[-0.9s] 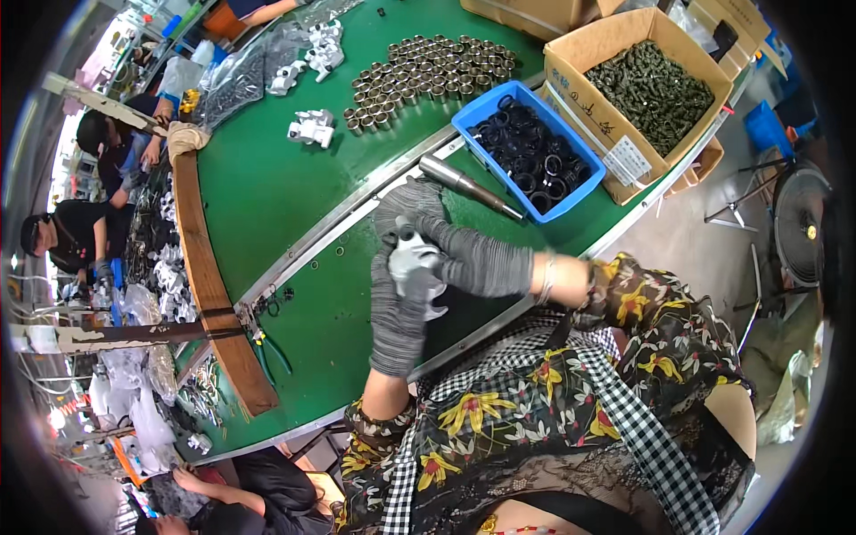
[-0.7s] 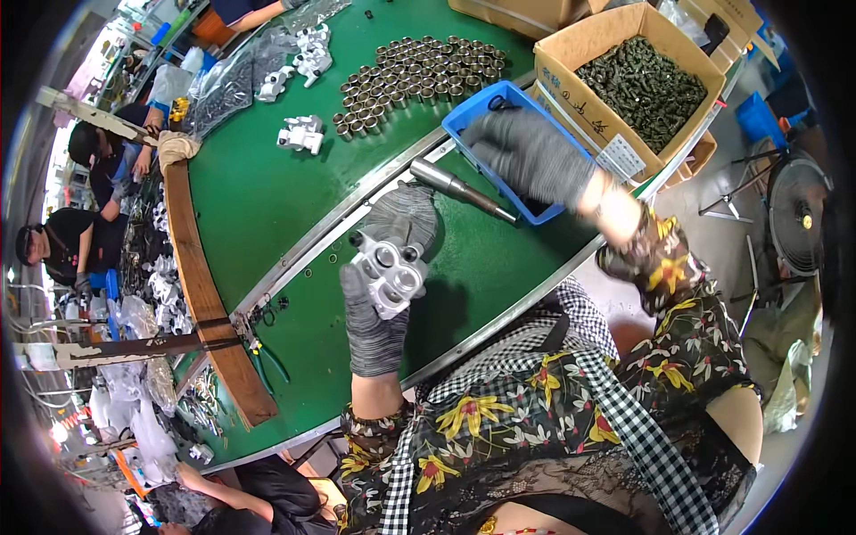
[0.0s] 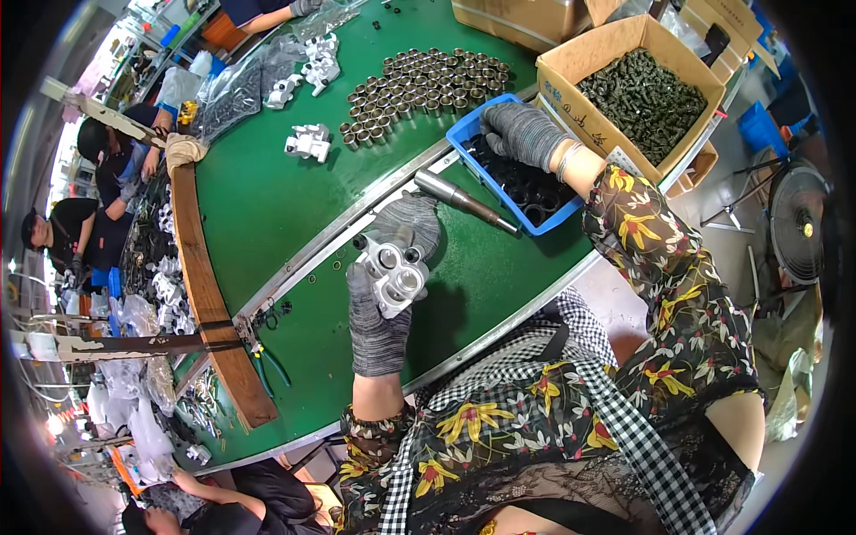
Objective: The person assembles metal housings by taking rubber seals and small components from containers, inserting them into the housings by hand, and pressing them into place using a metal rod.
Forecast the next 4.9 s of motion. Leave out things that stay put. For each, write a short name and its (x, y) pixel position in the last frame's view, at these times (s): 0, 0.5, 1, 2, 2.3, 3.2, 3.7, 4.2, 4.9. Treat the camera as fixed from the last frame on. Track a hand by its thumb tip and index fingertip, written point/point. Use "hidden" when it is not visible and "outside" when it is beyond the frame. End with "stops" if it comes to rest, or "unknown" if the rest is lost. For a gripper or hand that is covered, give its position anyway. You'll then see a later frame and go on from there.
silver cast metal housing: (393, 273) (396, 276) (376, 274) (372, 208) (374, 201) (387, 204) (396, 205) (398, 213) (424, 232)
left hand: (344, 264)/(384, 238) (355, 266)/(386, 248) (355, 250)/(373, 234) (398, 209)/(379, 195) (400, 204)/(374, 191) (398, 201)/(384, 177) (407, 205)/(409, 196) (366, 199)/(386, 178) (460, 244)/(392, 217)
right hand: (495, 134)/(490, 128) (496, 148)/(493, 141) (502, 136)/(509, 127) (422, 239)/(422, 217) (406, 218)/(426, 206) (403, 224)/(421, 195) (430, 236)/(420, 185) (428, 229)/(433, 198) (435, 243)/(429, 213)

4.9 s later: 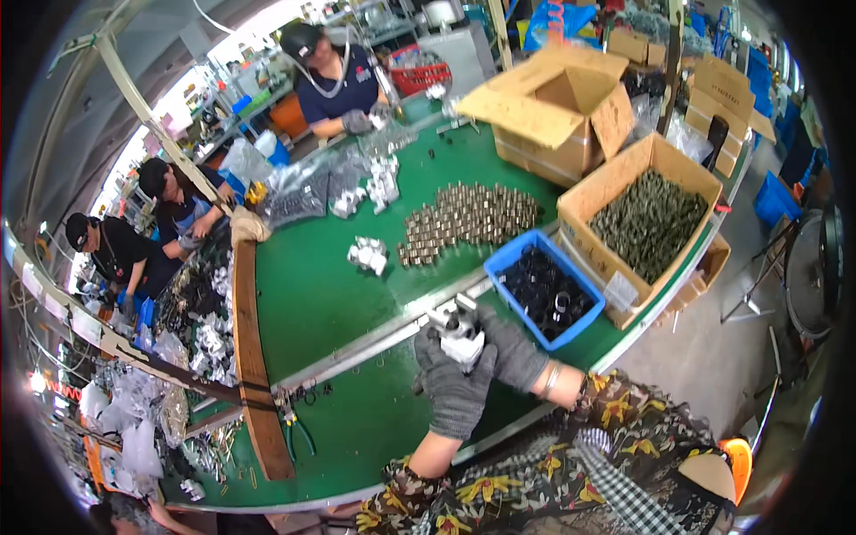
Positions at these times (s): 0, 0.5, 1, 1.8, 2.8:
silver cast metal housing: (457, 337) (437, 363) (429, 338) (418, 330) (422, 323)
left hand: (485, 349)/(434, 323) (456, 357)/(432, 341) (426, 336)/(422, 325) (450, 341)/(417, 314) (450, 344)/(413, 313)
right hand: (466, 345)/(463, 322) (461, 363)/(455, 343) (458, 297)/(455, 290) (454, 251)/(455, 245) (456, 322)/(450, 324)

